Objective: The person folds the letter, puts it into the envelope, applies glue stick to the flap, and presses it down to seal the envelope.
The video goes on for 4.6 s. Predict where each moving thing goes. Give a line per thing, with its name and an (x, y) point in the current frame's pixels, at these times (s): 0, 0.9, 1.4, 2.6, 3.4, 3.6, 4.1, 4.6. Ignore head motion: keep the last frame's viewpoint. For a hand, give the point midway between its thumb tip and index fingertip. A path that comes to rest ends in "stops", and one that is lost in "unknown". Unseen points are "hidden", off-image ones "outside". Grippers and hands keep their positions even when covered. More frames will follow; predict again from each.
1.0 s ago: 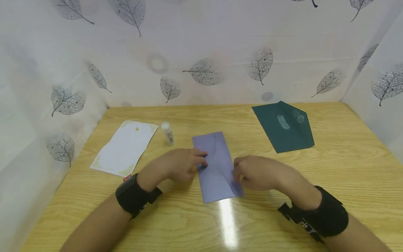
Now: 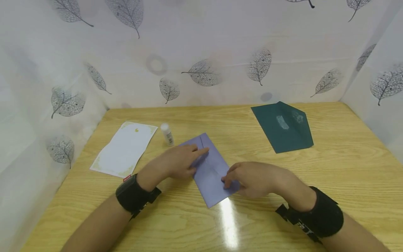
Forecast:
left hand: (202, 161) (202, 163) (201, 169) (203, 180) (202, 176) (204, 182) (202, 176) (201, 178)

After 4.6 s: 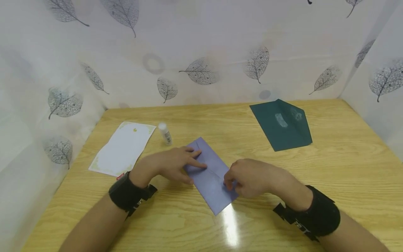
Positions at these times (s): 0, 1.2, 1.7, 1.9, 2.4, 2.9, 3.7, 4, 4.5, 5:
left hand: (199, 177) (203, 181) (206, 184) (204, 181) (201, 177) (198, 178) (200, 178) (201, 174) (203, 181) (206, 184)

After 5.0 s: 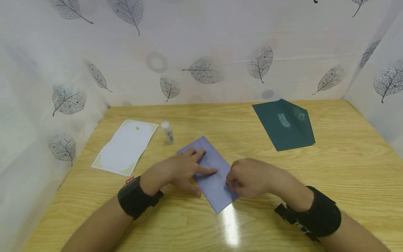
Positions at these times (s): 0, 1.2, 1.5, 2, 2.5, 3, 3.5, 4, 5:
purple envelope: (212, 173) (212, 172) (211, 174) (210, 176) (214, 173) (212, 164) (211, 154) (210, 149) (207, 140)
left hand: (208, 183) (201, 164) (200, 166) (194, 172) (199, 165) (196, 165) (201, 164) (207, 186) (200, 176)
right hand: (235, 189) (236, 190) (235, 189) (236, 189) (239, 188) (234, 186) (232, 181) (232, 174) (254, 151)

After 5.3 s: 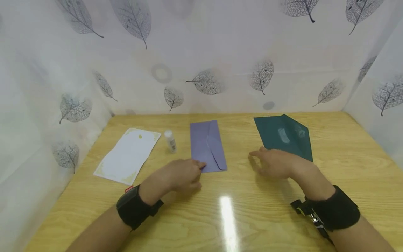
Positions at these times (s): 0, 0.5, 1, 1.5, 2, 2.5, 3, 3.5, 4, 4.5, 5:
purple envelope: (208, 146) (202, 140) (199, 137) stops
dark green envelope: (284, 139) (269, 151) (251, 158) (244, 162) (243, 162) (244, 167) stops
left hand: (196, 184) (190, 182) (189, 173) (186, 164) (187, 158) (151, 131) (134, 130) (135, 141) (132, 142) (129, 143) (123, 135)
right hand: (254, 162) (243, 176) (234, 189) (229, 189) (239, 179) (241, 185) stops

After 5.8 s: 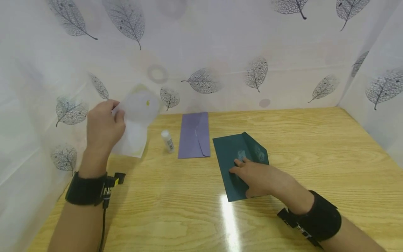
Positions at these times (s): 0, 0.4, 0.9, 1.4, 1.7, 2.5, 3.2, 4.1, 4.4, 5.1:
dark green envelope: (241, 165) (240, 165) (239, 168) (239, 167) (239, 167) (239, 167) (239, 167) (243, 180) (247, 198) (237, 211)
white letter paper: (134, 122) (137, 112) (157, 127) (177, 160) (187, 174) (217, 200) (234, 175) (248, 152) (249, 148) (241, 147)
left hand: (118, 107) (116, 101) (128, 108) (165, 134) (180, 146) (212, 167) (205, 150) (219, 204) (225, 228) (223, 211)
right hand: (238, 184) (237, 182) (233, 176) (231, 165) (227, 160) (223, 181) (239, 153) (254, 126) (253, 129) (244, 136)

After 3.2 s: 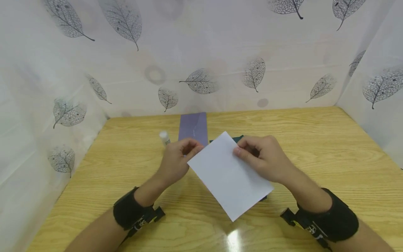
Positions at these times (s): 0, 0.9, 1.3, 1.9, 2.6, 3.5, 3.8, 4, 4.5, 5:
dark green envelope: (239, 139) (240, 180) (244, 199) (234, 212) (231, 209) (235, 194) (234, 188) (234, 187) (235, 185) (234, 180)
white letter paper: (230, 175) (245, 152) (245, 148) (237, 148) (236, 146) (233, 145) (234, 150) (233, 152) (234, 144) (234, 152)
left hand: (202, 151) (217, 204) (223, 228) (221, 211) (205, 198) (205, 187) (208, 180) (208, 177) (209, 175) (208, 173)
right hand: (236, 154) (251, 126) (250, 129) (241, 136) (238, 137) (238, 137) (237, 139) (236, 139) (241, 132) (237, 138)

